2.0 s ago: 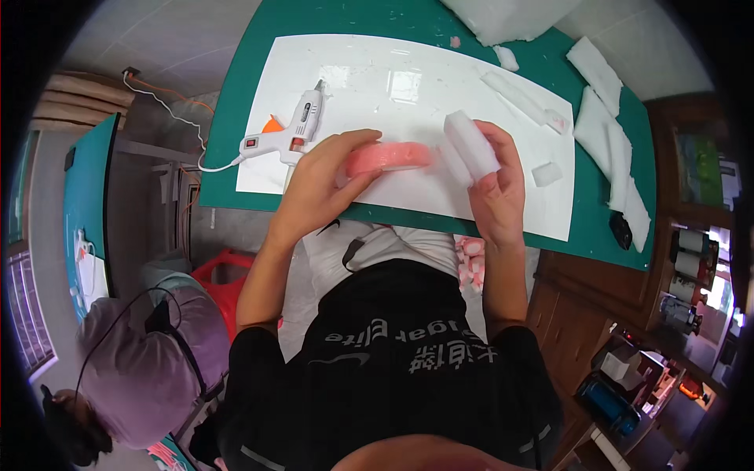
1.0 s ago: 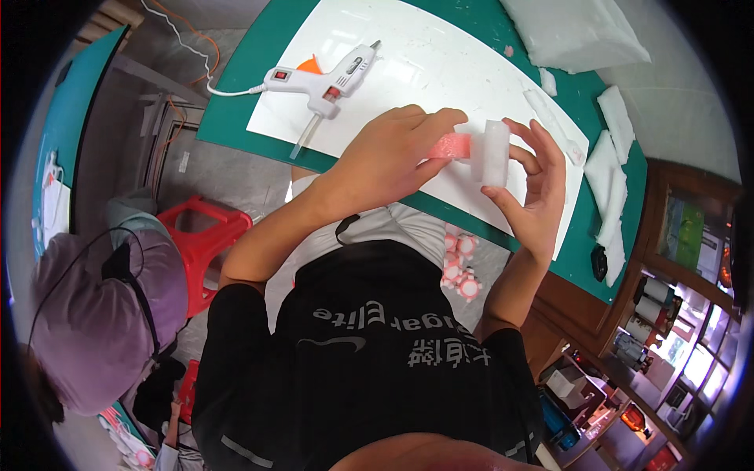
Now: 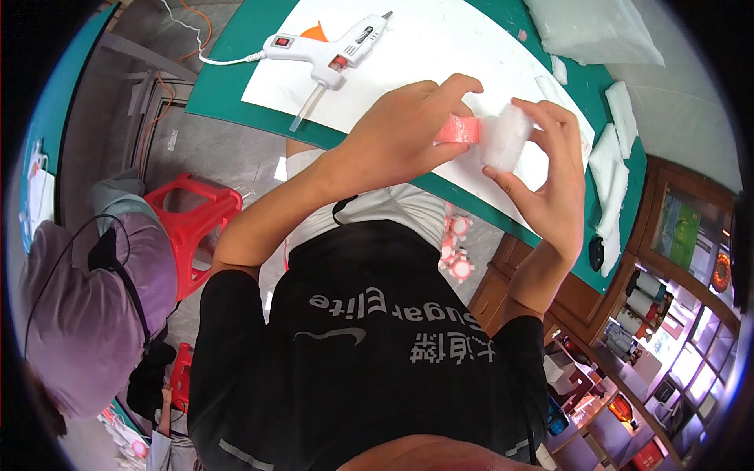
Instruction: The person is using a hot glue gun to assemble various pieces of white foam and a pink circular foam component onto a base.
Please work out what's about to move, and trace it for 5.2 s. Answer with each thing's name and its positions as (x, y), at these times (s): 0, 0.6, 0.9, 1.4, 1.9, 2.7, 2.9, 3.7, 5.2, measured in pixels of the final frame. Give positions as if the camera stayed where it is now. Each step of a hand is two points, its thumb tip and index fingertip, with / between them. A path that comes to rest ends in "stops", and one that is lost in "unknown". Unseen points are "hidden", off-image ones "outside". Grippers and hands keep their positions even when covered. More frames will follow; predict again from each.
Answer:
pink foam ring with white center: (454, 131) (451, 118) (440, 96) (429, 84) (463, 103) (491, 130) (495, 129) (486, 115) (481, 110)
white hot glue gun: (336, 53) (336, 53) (336, 53) (336, 53) (336, 53) (336, 53) (336, 53) (331, 41) (402, 124)
small white foam block: (507, 139) (550, 138) (549, 163) (535, 168) (538, 119) stops
left hand: (460, 143)/(475, 91) (449, 129)/(474, 104) (427, 88)/(450, 51) (411, 60)/(408, 27) (436, 96)/(417, 57) (333, 78)/(332, 43) (270, 65)/(300, 24) (290, 53)/(313, 28) (359, 134)/(380, 104)
right hand: (489, 167)/(513, 103) (509, 153)/(566, 108) (520, 175)/(563, 140) (516, 180)/(549, 150) (489, 164)/(524, 124) (499, 156)/(516, 136) (499, 156)/(516, 132) (493, 140)/(511, 112) (486, 136)/(503, 106)

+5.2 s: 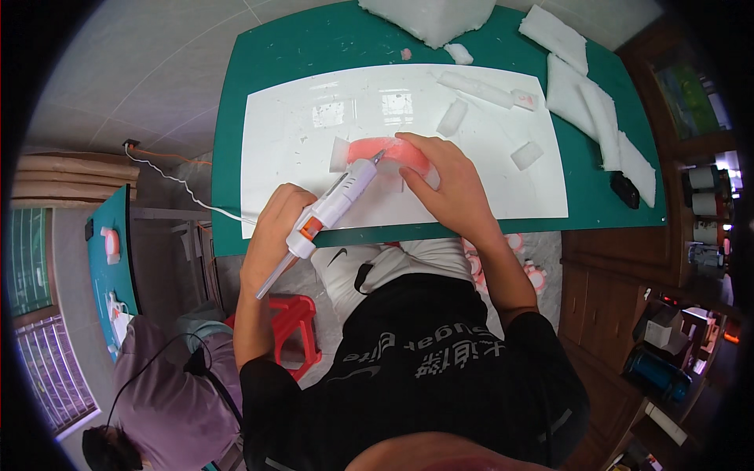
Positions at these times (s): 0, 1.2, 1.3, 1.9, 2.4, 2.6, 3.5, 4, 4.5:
white hot glue gun: (330, 210) (332, 196) (333, 196) (312, 190) (284, 185) (283, 174) stops
small white foam block: (525, 154) (525, 154) (525, 154) (525, 154) (525, 154) (525, 154) (479, 161) (439, 168) (394, 167)
left hand: (317, 229)/(313, 203) (319, 214)/(320, 179) (318, 213)/(319, 178) (305, 213)/(300, 179) (274, 209)/(269, 182) (260, 205)/(263, 176) (367, 176)/(361, 149) (371, 178)/(365, 151) (378, 177)/(371, 150)
right hand: (405, 172)/(402, 138) (404, 174)/(401, 139) (405, 174)/(402, 138) (406, 172)/(403, 137) (405, 175)/(401, 136) (406, 177)/(403, 136) (513, 150)/(534, 118) (441, 196)/(446, 131) (403, 193)/(387, 137)

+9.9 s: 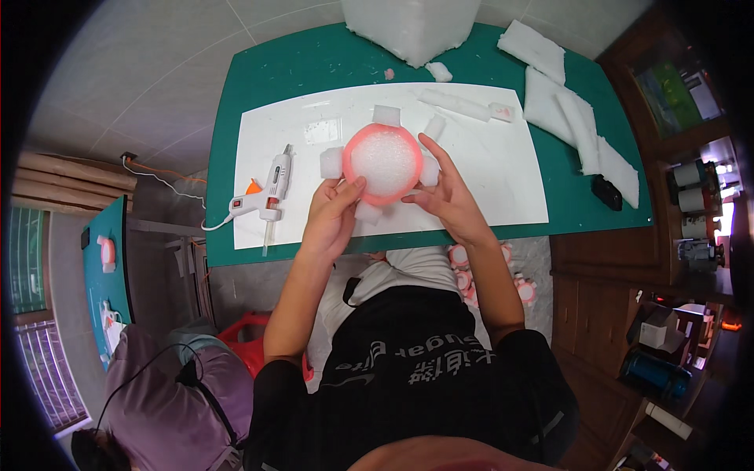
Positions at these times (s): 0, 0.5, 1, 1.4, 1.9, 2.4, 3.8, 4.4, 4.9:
pink foam ring with white center: (382, 162) (465, 189) (514, 293) hidden hidden hidden hidden hidden hidden
small white foam block: (386, 115) (474, 139) hidden hidden hidden hidden hidden hidden hidden
small white foam block: hidden (417, 171) (417, 171) (417, 171) (417, 171) (417, 171) (417, 171) (445, 172) (450, 168)
pink foam ring with white center: (106, 253) (106, 253) (106, 253) (106, 253) (106, 253) (121, 255) (302, 176) (349, 178) (370, 175)
left hand: (360, 178)/(362, 163) (320, 221)/(328, 195) (326, 228)/(335, 218) (297, 238)/(301, 232) (143, 274)/(135, 271) (145, 206)/(131, 209) (295, 219)/(286, 156) (343, 220)/(323, 167) (369, 218)/(346, 166)
right hand: (414, 193)/(420, 138) (492, 215)/(511, 160) (510, 322)/(515, 313) (487, 272)/(482, 269) (485, 252)/(482, 250) (491, 295)/(484, 304) (501, 178)/(508, 157) (432, 191)/(425, 168) (451, 185)/(447, 163)

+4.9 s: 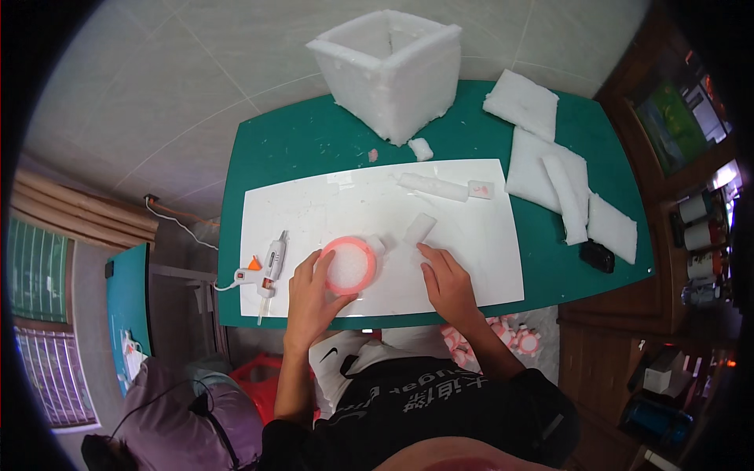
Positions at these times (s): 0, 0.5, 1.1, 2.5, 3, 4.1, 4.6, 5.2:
small white foam block: (421, 256) (413, 263) (422, 262) (417, 266) (414, 266) (417, 277) (412, 278) (409, 276)
left hand: (352, 297)/(331, 252) (354, 297)/(335, 254) (353, 296)/(331, 255) (353, 300)/(334, 258) (347, 301)/(326, 260) (277, 303)/(270, 293) (250, 283)/(253, 255) (252, 285)/(258, 255)
right hand: (425, 269)/(421, 248) (420, 275)/(414, 252) (429, 272)/(431, 244) (423, 274)/(423, 250) (418, 276)/(425, 246) (417, 284)/(429, 250) stops

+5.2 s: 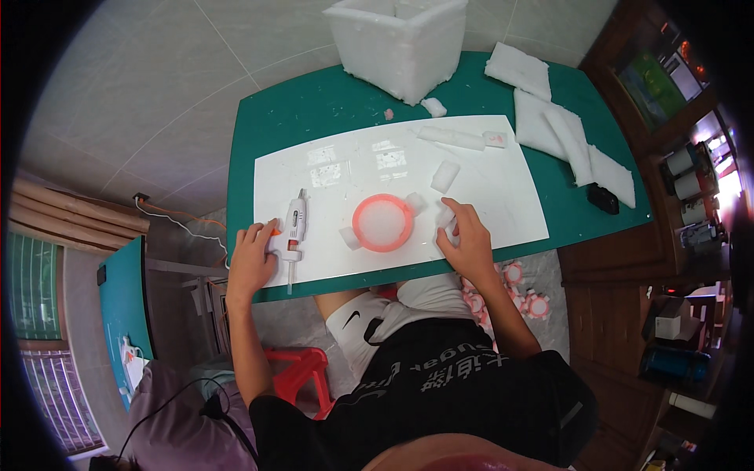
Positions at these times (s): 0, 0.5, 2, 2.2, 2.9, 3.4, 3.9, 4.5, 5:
white hot glue gun: (293, 230) (291, 232) (311, 301) (313, 297) (310, 297) (311, 290) (345, 261) stops
small white foam block: (444, 217) (445, 214) (463, 204) stops
pink foam ring with white center: (383, 223) (383, 223) (379, 223) (379, 221) (373, 229) (372, 211) (377, 210) stops
left hand: (266, 256)/(272, 222) (266, 257)/(274, 229) (308, 309)/(297, 290) (309, 309)/(298, 287) (308, 307)/(296, 287) (312, 300)/(298, 279) (320, 280)/(324, 254) (316, 277)/(326, 262) (311, 279)/(326, 250)
right hand: (442, 232)/(445, 201) (441, 231)/(446, 198) (416, 240)/(403, 232) (412, 240)/(400, 234) (395, 234)/(387, 226) (393, 211)/(378, 196) (398, 222)/(392, 174) (400, 226)/(391, 179) (401, 226)/(391, 182)

